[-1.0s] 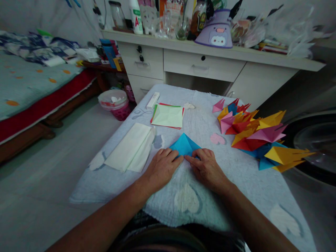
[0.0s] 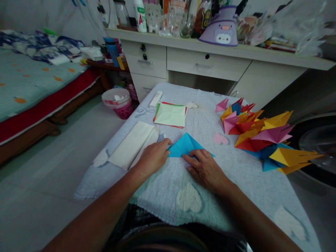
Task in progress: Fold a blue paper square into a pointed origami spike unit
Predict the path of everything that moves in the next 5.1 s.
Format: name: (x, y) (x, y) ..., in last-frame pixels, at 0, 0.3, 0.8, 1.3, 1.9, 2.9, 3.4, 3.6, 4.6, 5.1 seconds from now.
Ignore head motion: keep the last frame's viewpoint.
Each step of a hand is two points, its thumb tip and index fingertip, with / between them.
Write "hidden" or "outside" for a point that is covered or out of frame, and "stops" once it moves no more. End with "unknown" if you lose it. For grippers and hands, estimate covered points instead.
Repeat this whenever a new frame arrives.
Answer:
left hand: (168, 152)/(171, 147) (165, 153)/(170, 146) (178, 164)/(182, 160) (177, 165)/(184, 158) (176, 165)/(184, 158) (163, 166)/(162, 164) (162, 160)/(165, 156) (163, 159)/(166, 157) (164, 152)/(164, 156) (163, 151)/(162, 156)
right hand: (189, 168)/(183, 157) (186, 169)/(182, 156) (186, 171)/(182, 157) (200, 172)/(196, 159) (220, 168)/(216, 161) (187, 171)/(184, 160) (194, 164)/(190, 152) (200, 156)/(204, 142) (202, 154)/(202, 154) (202, 154)/(202, 149)

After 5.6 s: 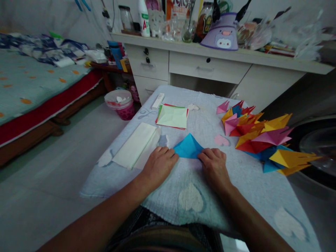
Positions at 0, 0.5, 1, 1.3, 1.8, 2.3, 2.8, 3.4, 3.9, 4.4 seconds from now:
left hand: (174, 161)/(175, 162) (182, 176)/(182, 158) (187, 179)/(184, 161) (186, 180)/(180, 160) (186, 180)/(176, 159) (187, 177)/(180, 158) (185, 176)/(181, 157) (180, 175)/(174, 158) (178, 174)/(167, 163) (170, 168)/(168, 156)
right hand: (202, 158)/(197, 158) (189, 168)/(184, 159) (189, 169)/(184, 159) (189, 169)/(184, 159) (189, 169)/(185, 159) (185, 171)/(182, 157) (185, 173)/(183, 157) (197, 172)/(195, 159) (213, 173)/(211, 159) (218, 164)/(216, 156)

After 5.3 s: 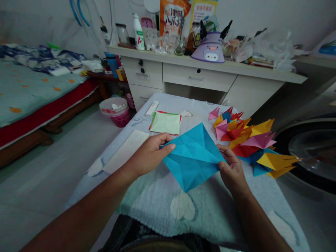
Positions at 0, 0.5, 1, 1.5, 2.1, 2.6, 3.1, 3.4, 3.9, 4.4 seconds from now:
blue origami paper: (193, 156) (188, 161) (186, 161) (186, 161) (188, 159) (189, 159) (190, 158) (189, 157) (190, 158) (190, 160)
left hand: (176, 146)/(173, 150) (177, 157)/(177, 144) (176, 160)/(178, 154) (176, 160)/(178, 154) (175, 158)/(177, 154) (176, 158)/(178, 154) (177, 156)/(179, 157) (178, 157)/(179, 158) (185, 161)/(187, 162) (187, 164)/(189, 166)
right hand: (216, 161)/(215, 149) (203, 158)/(205, 149) (194, 166)/(188, 159) (191, 168)/(185, 163) (205, 162)/(206, 151) (201, 163)/(199, 155) (203, 161)/(198, 159) (203, 164)/(197, 160) (201, 168)/(196, 163) (198, 168)/(193, 166)

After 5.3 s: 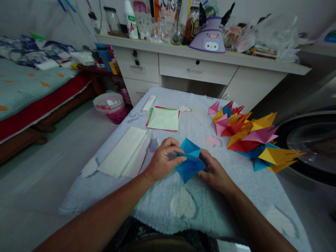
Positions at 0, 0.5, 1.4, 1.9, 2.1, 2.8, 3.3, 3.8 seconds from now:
blue origami paper: (190, 159) (191, 159) (192, 156) (187, 153) stops
left hand: (185, 157)/(185, 156) (186, 159)/(186, 158) (190, 162)/(183, 163) (180, 155)/(179, 143) (180, 156)/(180, 148) (187, 170)/(192, 167) stops
right hand: (192, 170)/(190, 153) (191, 169)/(190, 167) (197, 162)/(197, 159) (193, 157)/(194, 151) (193, 156)/(194, 149) (194, 155)/(200, 151) (197, 153)/(197, 153) (198, 154)/(198, 151)

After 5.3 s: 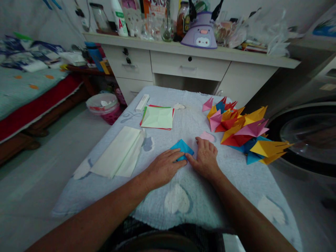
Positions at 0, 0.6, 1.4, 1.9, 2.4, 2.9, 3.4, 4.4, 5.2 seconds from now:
left hand: (179, 166)/(186, 163) (179, 166)/(186, 163) (177, 157)/(175, 148) (179, 154)/(179, 151) (180, 156)/(182, 151) (180, 153)/(181, 152) (181, 154)/(182, 151) (182, 151)/(180, 153) (178, 147)/(174, 139)
right hand: (189, 152)/(196, 138) (197, 150)/(198, 133) (190, 156)/(192, 151) (189, 153)/(191, 154) (190, 155)/(194, 147) (191, 153)/(195, 150) (190, 151)/(193, 152) (191, 150)/(191, 147) (193, 146)/(193, 153)

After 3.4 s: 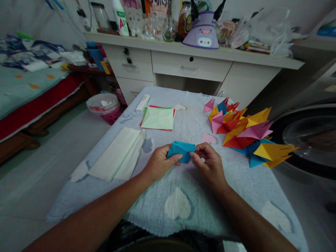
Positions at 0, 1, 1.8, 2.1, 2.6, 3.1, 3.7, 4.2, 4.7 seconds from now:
left hand: (182, 156)/(183, 153) (183, 154)/(180, 155) (179, 149)/(175, 140) (178, 151)/(172, 146) (178, 157)/(181, 156) (179, 156)/(183, 152) (176, 158)/(184, 153) (175, 157)/(183, 151) (179, 157)/(184, 154)
right hand: (191, 153)/(194, 154) (192, 152)/(192, 149) (195, 149)/(194, 156) (192, 151)/(192, 153) (193, 151)/(200, 151) (191, 153)/(193, 153) (191, 153)/(191, 154) (190, 156)/(189, 153) (187, 158)/(190, 143)

